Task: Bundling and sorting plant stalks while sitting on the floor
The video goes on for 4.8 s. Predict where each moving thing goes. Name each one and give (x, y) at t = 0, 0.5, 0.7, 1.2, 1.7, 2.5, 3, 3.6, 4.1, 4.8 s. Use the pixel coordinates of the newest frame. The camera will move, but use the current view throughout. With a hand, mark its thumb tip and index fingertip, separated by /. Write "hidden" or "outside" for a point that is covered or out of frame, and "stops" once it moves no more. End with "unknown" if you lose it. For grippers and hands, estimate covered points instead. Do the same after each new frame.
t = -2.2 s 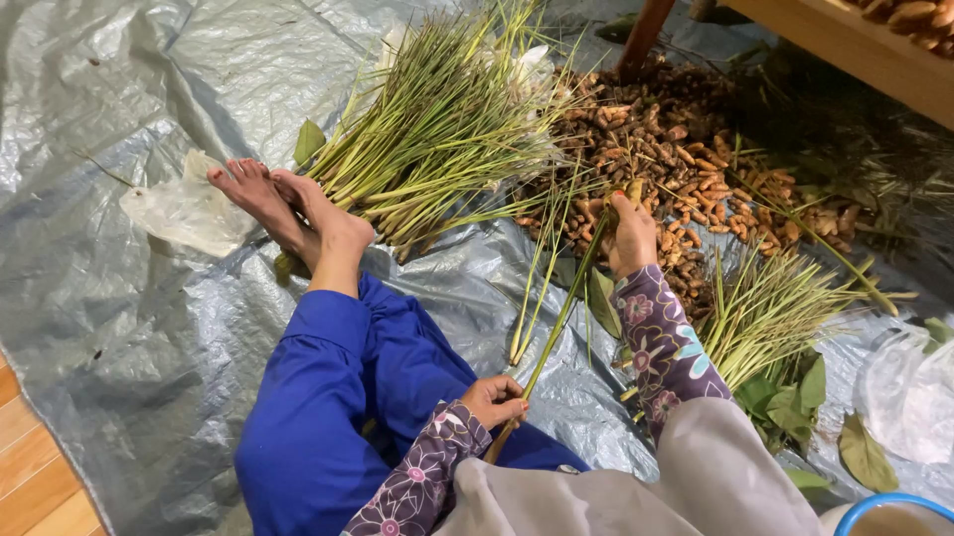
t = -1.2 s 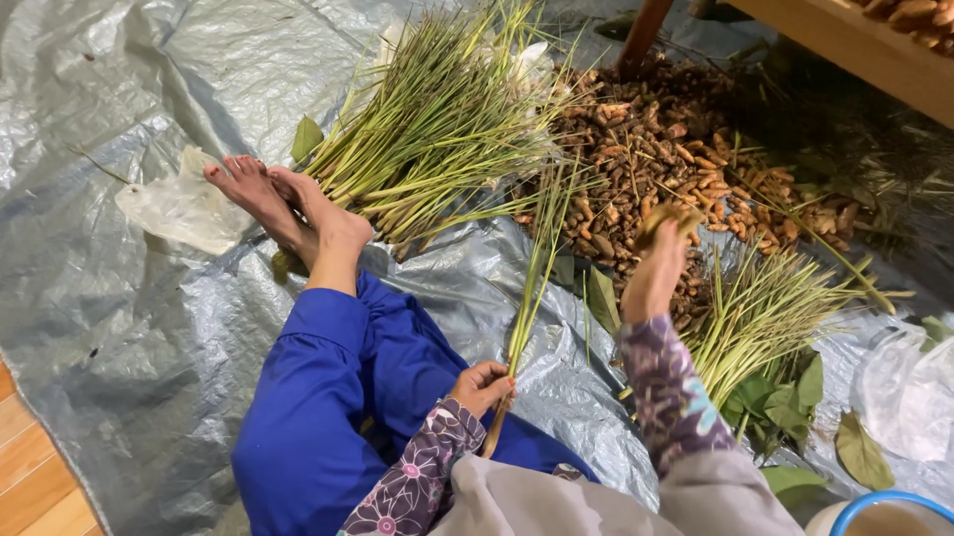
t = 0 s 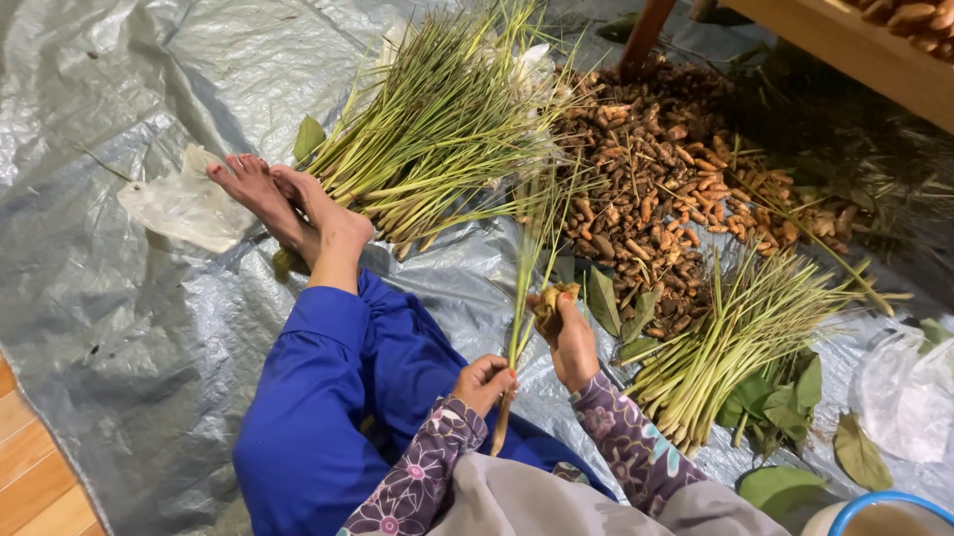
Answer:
yellow-brown wiping cloth: (553, 305) (534, 323) (558, 298) (515, 350) (534, 320) (569, 297) (521, 345) (548, 300) (532, 336) (528, 337)
lemongrass stalk with brownish base: (522, 305) (548, 268) (577, 240) (553, 247) (550, 245) (553, 248) (547, 251) (560, 245) (552, 250) (558, 255)
right hand: (562, 296)/(546, 294) (527, 314)/(508, 319) (548, 292)/(533, 294) (502, 358)/(499, 355) (521, 317)/(519, 316) (571, 292)/(557, 288) (512, 341)/(507, 348) (540, 292)/(529, 293) (526, 320)/(519, 327) (517, 335)/(509, 332)

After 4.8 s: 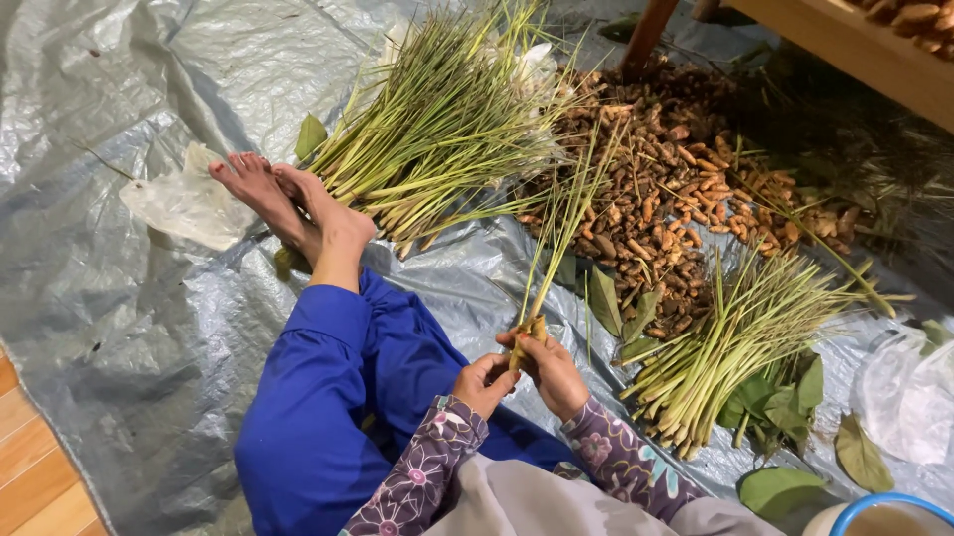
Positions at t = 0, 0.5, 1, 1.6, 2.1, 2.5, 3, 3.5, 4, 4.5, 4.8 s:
yellow-brown wiping cloth: (529, 338) (561, 302) (536, 328) (551, 323) (532, 320) (540, 312) (668, 338) (703, 357) (702, 356) (678, 336) (606, 314)
lemongrass stalk with brownish base: (559, 256) (581, 253) (548, 255) (577, 248) (553, 264) (551, 264) (546, 273) stops
lemongrass stalk with thick pale base: hidden hidden hidden hidden hidden hidden hidden hidden (727, 316) (699, 299) (607, 287)
left hand: (519, 373)/(516, 362) (529, 390)/(525, 379) (515, 370)/(510, 361) (518, 378)/(512, 361) (488, 360)/(484, 348) (489, 362)/(483, 349) (483, 363)/(479, 350) (482, 363)/(480, 351) (483, 363)/(479, 351) (483, 365)/(480, 352) (506, 375)/(507, 360)
right hand: (518, 336)/(510, 332) (554, 291)/(548, 293) (542, 315)/(529, 317) (541, 317)/(535, 320) (520, 318)/(522, 319) (527, 316)/(529, 321) (656, 344)/(663, 345) (691, 365)/(705, 373) (685, 361)/(704, 374) (665, 343)/(668, 355) (591, 316)/(598, 324)

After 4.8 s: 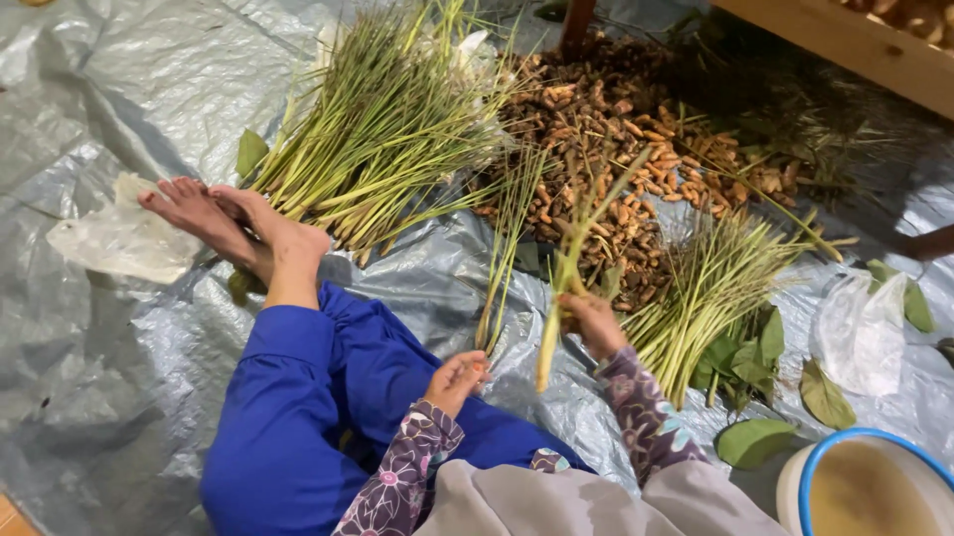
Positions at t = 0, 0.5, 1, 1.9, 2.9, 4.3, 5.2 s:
yellow-brown wiping cloth: (571, 295) (508, 326) (490, 349) (483, 322) (481, 341) (474, 343) (491, 327)
lemongrass stalk with thick pale base: (568, 268) (489, 271) (507, 267) (499, 256) (501, 251) (473, 253) (496, 244)
right hand: (556, 299)/(564, 306) (506, 309)/(492, 314) (491, 345)/(482, 331) (498, 302)/(488, 297) (469, 340)/(471, 331) (464, 352)/(470, 330) (481, 323)/(479, 313)

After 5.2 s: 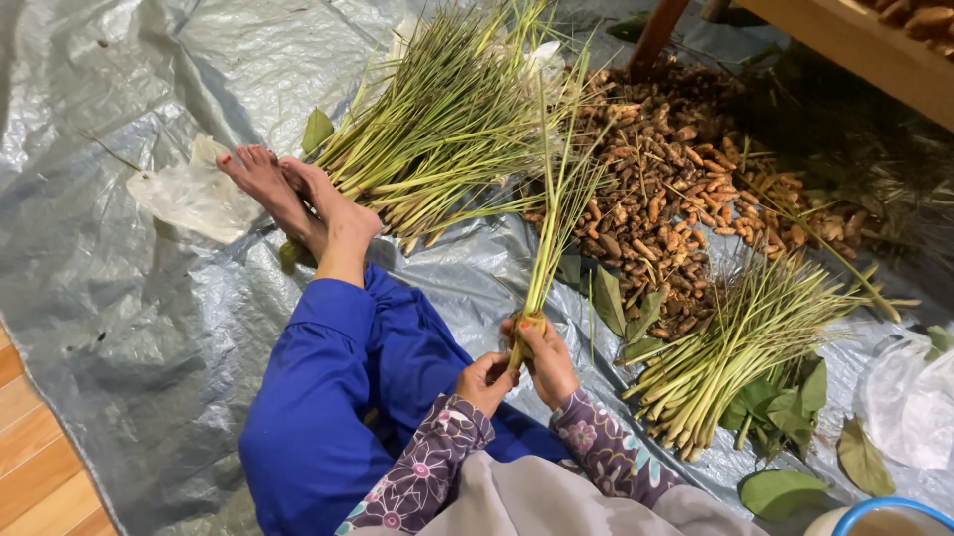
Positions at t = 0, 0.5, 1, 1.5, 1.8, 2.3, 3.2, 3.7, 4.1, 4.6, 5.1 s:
yellow-brown wiping cloth: (529, 331) (549, 300) (520, 347) (529, 329) (540, 313) (568, 288) (530, 345) (555, 308) (573, 287) (571, 311) (533, 353)
lemongrass stalk with thick pale base: (546, 250) (559, 249) (534, 252) (547, 249) (557, 249) (578, 253) (547, 255) (568, 255) (581, 257) (552, 259) (558, 258)
left hand: (520, 372)/(515, 358) (522, 379)/(519, 364) (511, 364)/(510, 357) (520, 371)/(517, 359) (521, 378)/(519, 362) (531, 387)/(527, 371) (524, 375)/(526, 363) (533, 392)/(533, 373) (535, 396)/(541, 379) (524, 382)/(522, 364) (529, 382)/(529, 365)
right hand: (521, 325)/(519, 316) (552, 291)/(544, 288) (515, 350)/(512, 339) (515, 331)/(520, 323) (524, 313)/(526, 308) (557, 286)/(560, 283) (523, 341)/(518, 332) (547, 301)/(549, 296) (570, 281)/(566, 278) (583, 302)/(566, 296) (530, 345)/(524, 340)

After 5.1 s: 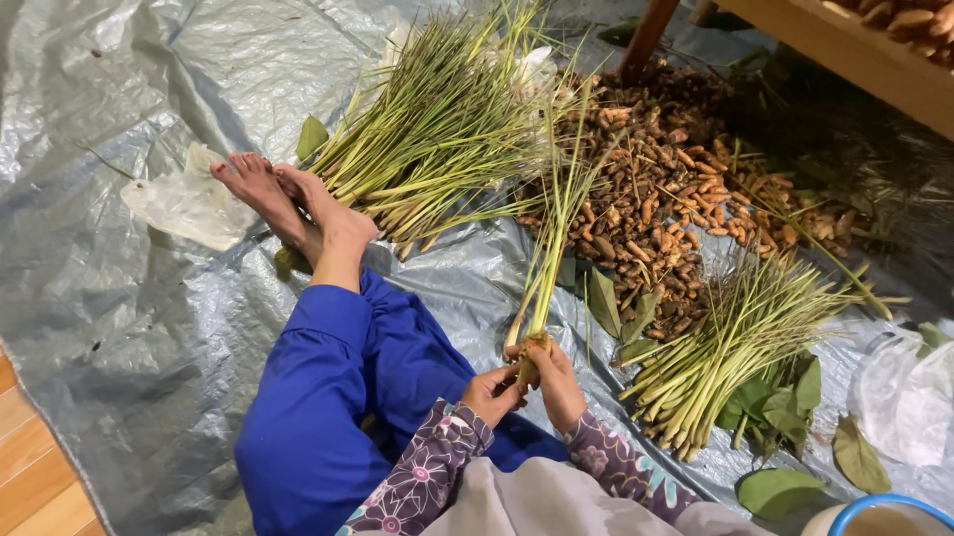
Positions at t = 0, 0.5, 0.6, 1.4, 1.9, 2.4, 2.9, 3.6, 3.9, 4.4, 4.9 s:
yellow-brown wiping cloth: (531, 354) (559, 308) (562, 304) (556, 304) (571, 298) (535, 334) (561, 304) (573, 307) (527, 348) (545, 316) (559, 302)
lemongrass stalk with thick pale base: (555, 261) (571, 259) (573, 259) (556, 294) (562, 294) (541, 291) (557, 302) (535, 296) (537, 295) (546, 298) (553, 295)
left hand: (526, 384)/(527, 367) (531, 398)/(536, 379) (532, 400)/(539, 383) (534, 398)/(543, 380) (530, 399)/(536, 381) (527, 390)/(528, 368) (531, 401)/(540, 387) (522, 387)/(529, 371) (530, 391)/(531, 369) (529, 393)/(537, 385) (518, 382)/(525, 369)
right hand: (527, 347)/(521, 342) (553, 303)/(548, 300) (556, 300)/(551, 296) (551, 297)/(547, 295) (594, 282)/(561, 279) (531, 330)/(528, 325) (560, 292)/(549, 290) (592, 294)/(578, 286) (525, 344)/(524, 334) (538, 315)/(533, 307) (578, 282)/(559, 279)

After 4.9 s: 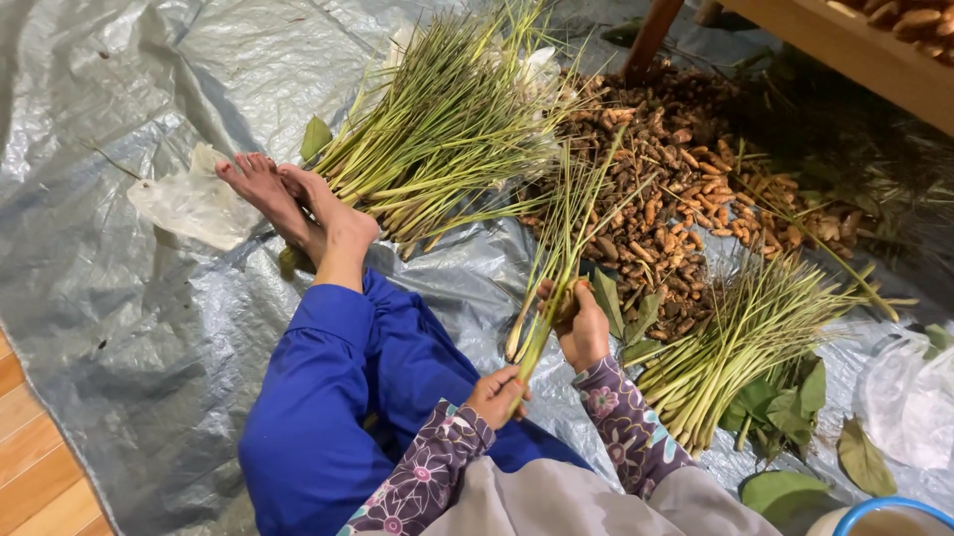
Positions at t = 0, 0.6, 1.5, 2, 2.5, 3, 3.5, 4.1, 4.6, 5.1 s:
yellow-brown wiping cloth: (562, 302) (518, 350) (541, 313) (563, 309) (521, 353) (548, 314) (545, 317) (562, 305) (530, 349) (552, 314)
lemongrass stalk with thick pale base: (556, 295) (541, 279) (551, 290) (544, 286) (541, 285) (557, 295) (545, 312) (547, 315) (534, 310) (547, 323)
left hand: (520, 382)/(528, 369) (508, 371)/(511, 386) (511, 367)/(528, 405) (503, 360)/(526, 396) (505, 360)/(516, 401) (514, 369)/(531, 407) (529, 381)/(537, 383) (530, 387)/(542, 385) (520, 373)/(527, 377) (532, 388)/(538, 396)
right hand: (581, 282)/(562, 279) (515, 348)/(509, 338) (552, 302)/(534, 298) (589, 298)/(563, 292) (519, 346)/(506, 346) (549, 306)/(538, 305) (542, 309)/(529, 309) (579, 282)/(547, 285) (526, 345)/(506, 352) (551, 307)/(537, 306)

